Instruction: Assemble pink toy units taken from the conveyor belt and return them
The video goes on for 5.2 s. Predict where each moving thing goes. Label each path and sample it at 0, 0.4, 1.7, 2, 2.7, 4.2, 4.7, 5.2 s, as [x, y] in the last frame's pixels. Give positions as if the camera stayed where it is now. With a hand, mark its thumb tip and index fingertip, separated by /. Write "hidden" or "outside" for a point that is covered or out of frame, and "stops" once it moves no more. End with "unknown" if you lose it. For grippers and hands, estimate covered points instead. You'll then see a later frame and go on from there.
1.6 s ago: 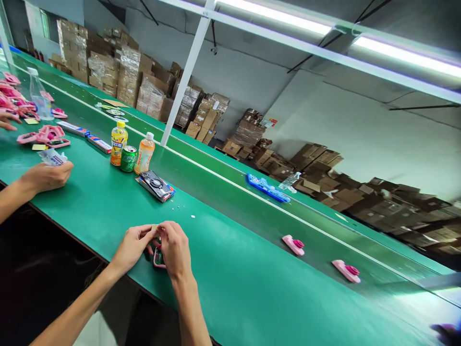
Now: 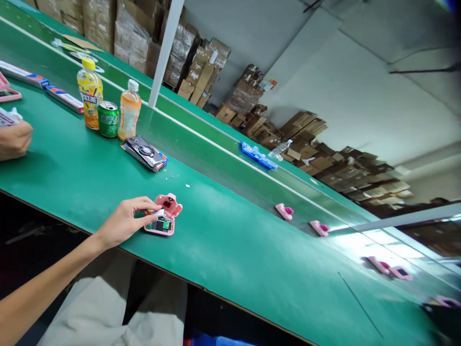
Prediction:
pink toy camera: [163, 215] [159, 212] [164, 205] [166, 204] [172, 210] [182, 193] [181, 203] [177, 214]
left hand: [160, 216]/[163, 211] [162, 226]/[168, 219] [155, 211]/[156, 217] [155, 228]/[159, 221] [153, 228]/[154, 225] [155, 180]/[160, 171] [168, 192]/[163, 185] [156, 213]/[155, 199]

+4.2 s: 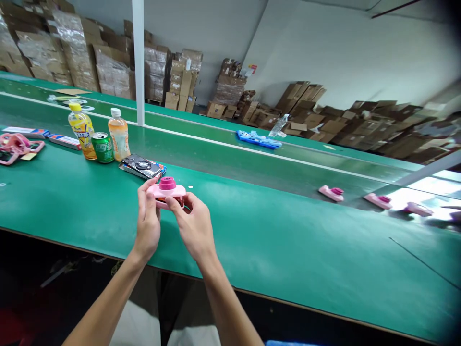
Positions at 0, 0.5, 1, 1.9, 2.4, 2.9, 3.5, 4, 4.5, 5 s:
pink toy camera: [166, 191] [171, 202] [172, 214] [262, 157] stops
left hand: [147, 188]/[153, 179] [164, 197]/[161, 193] [161, 220]/[159, 208] [146, 219]/[143, 207] [151, 221]/[148, 204] [151, 221]/[147, 205] [153, 219]/[150, 208] stops
right hand: [166, 193]/[166, 197] [181, 211]/[178, 215] [181, 223]/[184, 222] unknown

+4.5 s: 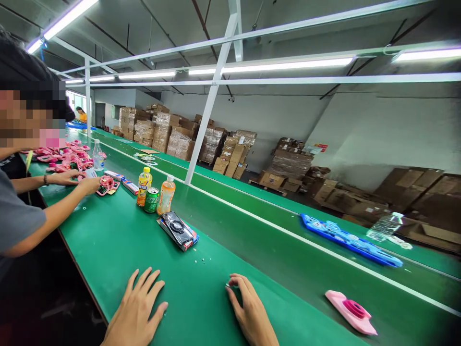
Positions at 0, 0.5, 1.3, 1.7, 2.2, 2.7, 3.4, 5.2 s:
pink toy camera: [107, 185] [107, 185] [107, 185] [107, 185] [107, 185] [107, 185] [107, 185] outside
left hand: [165, 301]/[166, 283] [165, 303]/[167, 283] [162, 302]/[165, 284] [164, 302]/[166, 283] [165, 303]/[167, 283] [165, 304]/[167, 283] [129, 269]/[128, 260] [163, 305]/[169, 288]
right hand: [229, 286]/[227, 285] [229, 285]/[225, 288] [234, 288]/[233, 292] [232, 286]/[233, 294] [229, 284]/[229, 291] [229, 285]/[231, 295] [230, 285]/[229, 280] [166, 297]/[162, 291]

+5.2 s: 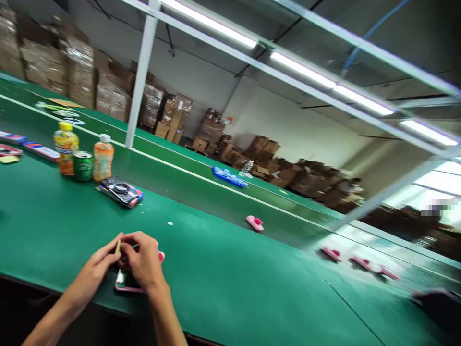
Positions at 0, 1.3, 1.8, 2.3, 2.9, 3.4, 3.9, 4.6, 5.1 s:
pink toy camera: [135, 275] [132, 258] [131, 266] [135, 261] [121, 258] [119, 255] [123, 253] [131, 249] [135, 249]
yellow adhesive backing paper: [118, 247] [110, 253] outside hidden hidden hidden hidden hidden hidden
left hand: [114, 251]/[119, 239] [116, 253]/[124, 233] [122, 245]/[114, 227] [135, 264]/[131, 259] [126, 261]/[134, 238] [129, 260]/[134, 239] [120, 255]/[123, 262] [125, 264]/[131, 266] [126, 282]/[137, 270]
right hand: [117, 245]/[111, 242] [122, 255]/[109, 259] outside [178, 316]/[174, 293] [125, 266]/[118, 264] [135, 264]/[127, 261] [136, 275]/[129, 273] [147, 280]/[134, 276] [155, 281]/[145, 268]

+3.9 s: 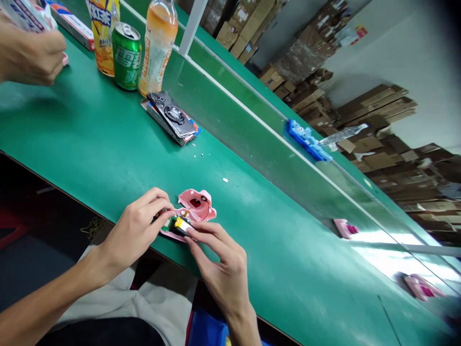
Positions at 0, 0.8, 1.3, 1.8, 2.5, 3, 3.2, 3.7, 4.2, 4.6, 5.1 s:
pink toy camera: [189, 217] [194, 218] [194, 217] [193, 218] [217, 225] [237, 211] [236, 213] [223, 219] [209, 232] [281, 166] [283, 167]
left hand: [175, 207]/[176, 215] [179, 219]/[185, 221] [179, 238]/[191, 228] [179, 236]/[189, 225] [208, 179]/[222, 181] [225, 192]/[225, 180] [236, 206]/[222, 186] [235, 215]/[218, 193] [194, 228]/[195, 204] [175, 204]/[174, 189] [171, 201]/[172, 192]
right hand: [191, 235]/[184, 231] [202, 243]/[187, 233] [211, 247]/[204, 234] unknown

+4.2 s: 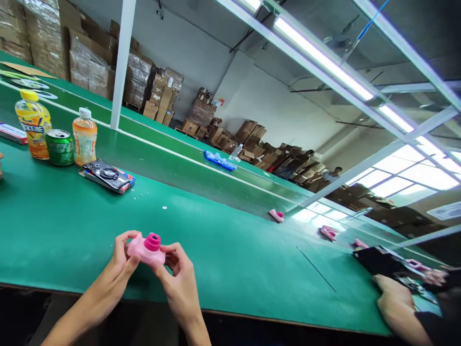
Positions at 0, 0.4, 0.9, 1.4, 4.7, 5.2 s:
pink toy camera: [147, 251] [198, 186] [201, 186] [201, 186] hidden hidden
left hand: [131, 251]/[133, 234] [120, 243]/[118, 231] [118, 243]/[118, 234] [122, 245]/[117, 228] [107, 241]/[107, 222] [106, 241]/[106, 225]
right hand: [154, 257]/[159, 253] [196, 185]/[199, 186] [189, 194]/[197, 192] [166, 210]/[162, 209] unknown

